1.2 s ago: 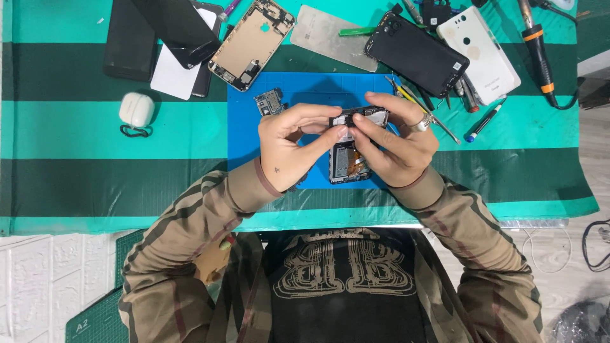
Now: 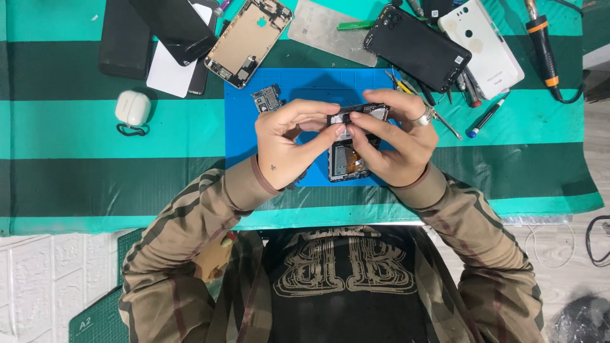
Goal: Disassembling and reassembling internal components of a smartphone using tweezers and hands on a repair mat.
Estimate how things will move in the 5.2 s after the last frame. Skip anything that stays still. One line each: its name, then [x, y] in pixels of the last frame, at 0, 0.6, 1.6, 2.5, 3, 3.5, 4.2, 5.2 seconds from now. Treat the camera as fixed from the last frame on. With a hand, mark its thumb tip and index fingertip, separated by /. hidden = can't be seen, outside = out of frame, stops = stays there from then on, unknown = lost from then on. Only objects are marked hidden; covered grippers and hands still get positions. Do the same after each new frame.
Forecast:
opened smartphone chassis: [353, 140] [351, 140] [353, 143] [354, 143] [352, 136] [345, 125] stops
small black camera module: hidden hidden hidden hidden [364, 111] [405, 85] [390, 94] [378, 100]
left hand: [338, 125]/[337, 107] [338, 124]/[334, 105] [335, 124]/[345, 124] [334, 126]/[336, 141] [327, 114]/[332, 115] [320, 108]/[319, 93] [314, 99]/[322, 89] [312, 100]/[322, 91]
right hand: [353, 119]/[351, 114] [350, 120]/[353, 116] [356, 127]/[353, 123] [348, 135]/[352, 129] [367, 112]/[373, 110] [405, 91]/[413, 86] [389, 99]/[395, 88] [374, 108]/[385, 96]

